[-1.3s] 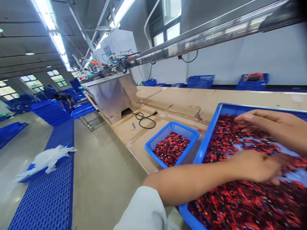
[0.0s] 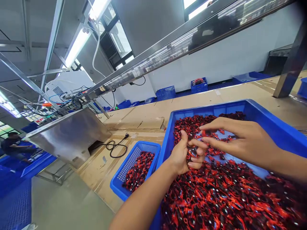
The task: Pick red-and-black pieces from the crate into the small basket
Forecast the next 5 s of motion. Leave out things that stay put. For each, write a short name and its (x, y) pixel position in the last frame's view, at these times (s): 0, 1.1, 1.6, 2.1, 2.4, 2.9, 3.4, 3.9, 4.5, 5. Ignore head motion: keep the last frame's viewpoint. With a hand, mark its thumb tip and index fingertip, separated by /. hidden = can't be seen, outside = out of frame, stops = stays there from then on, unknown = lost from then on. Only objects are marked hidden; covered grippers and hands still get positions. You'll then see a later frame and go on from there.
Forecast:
handful of red-and-black pieces: (193, 150) (200, 161) (215, 132) (200, 152) (199, 150) (197, 139) (201, 143) (202, 145) (218, 134) (205, 144)
left hand: (189, 127)/(198, 150) (195, 142)/(188, 167) (194, 136)/(199, 147) (196, 135)/(197, 140) (195, 144)/(200, 142) (197, 131)/(199, 130) (197, 135)/(196, 137) (205, 150)/(198, 142) (211, 147)/(204, 143) (204, 134)/(202, 136)
right hand: (204, 137)/(198, 130) (207, 163)/(215, 153) (208, 122)/(204, 129) (196, 156)/(194, 149) (199, 151)/(193, 145) (202, 143)/(196, 137) (205, 147)/(196, 142) (207, 153)/(203, 146) (210, 122)/(216, 132) (195, 131)/(205, 148)

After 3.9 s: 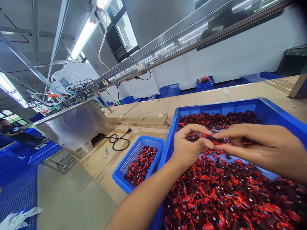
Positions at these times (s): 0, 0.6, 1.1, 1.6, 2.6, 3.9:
handful of red-and-black pieces: (213, 139) (231, 129) (213, 140) (201, 147) (201, 149) (203, 152)
left hand: (218, 143)/(208, 137) (225, 141)/(213, 138) (215, 129)/(211, 132) (185, 130)/(199, 133) (185, 133)/(203, 131) (192, 129)/(207, 129)
right hand: (219, 146)/(213, 141) (222, 116)/(227, 127) (204, 126)/(213, 145) (199, 155)/(196, 149) (201, 151)/(197, 146) (203, 159)/(199, 152)

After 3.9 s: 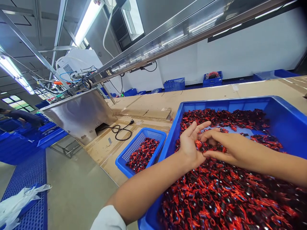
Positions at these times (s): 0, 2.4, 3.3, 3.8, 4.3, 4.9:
handful of red-and-black pieces: (205, 146) (252, 140) (193, 132) hidden hidden hidden
handful of red-and-black pieces: hidden hidden hidden hidden (220, 140) (217, 131)
left hand: (196, 123)/(212, 124) (204, 143)/(215, 138) unknown
right hand: (204, 153)/(201, 146) (229, 137)/(226, 125) (183, 133)/(186, 136) (138, 135)/(147, 122) (219, 136)/(222, 131) (228, 125)/(223, 118)

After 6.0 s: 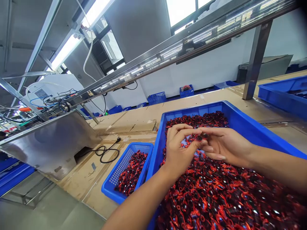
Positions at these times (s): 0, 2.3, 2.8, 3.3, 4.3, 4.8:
right hand: (198, 130)/(199, 136) (135, 143)/(142, 143) unknown

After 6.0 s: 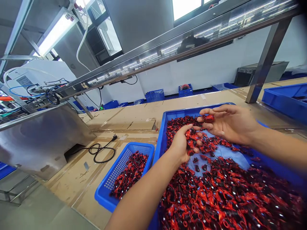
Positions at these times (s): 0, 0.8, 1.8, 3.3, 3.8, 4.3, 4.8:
handful of red-and-black pieces: (193, 141) (189, 136) (193, 138) (142, 160) hidden hidden hidden
left hand: (192, 125)/(198, 128) (189, 120)/(196, 128) (188, 114)/(200, 126) unknown
right hand: (207, 108)/(204, 118) (199, 126)/(193, 125) (194, 131)/(187, 127) (137, 161)/(147, 164) unknown

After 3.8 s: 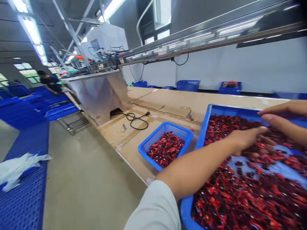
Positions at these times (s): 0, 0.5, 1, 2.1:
handful of red-and-black pieces: hidden hidden (250, 146) (264, 142)

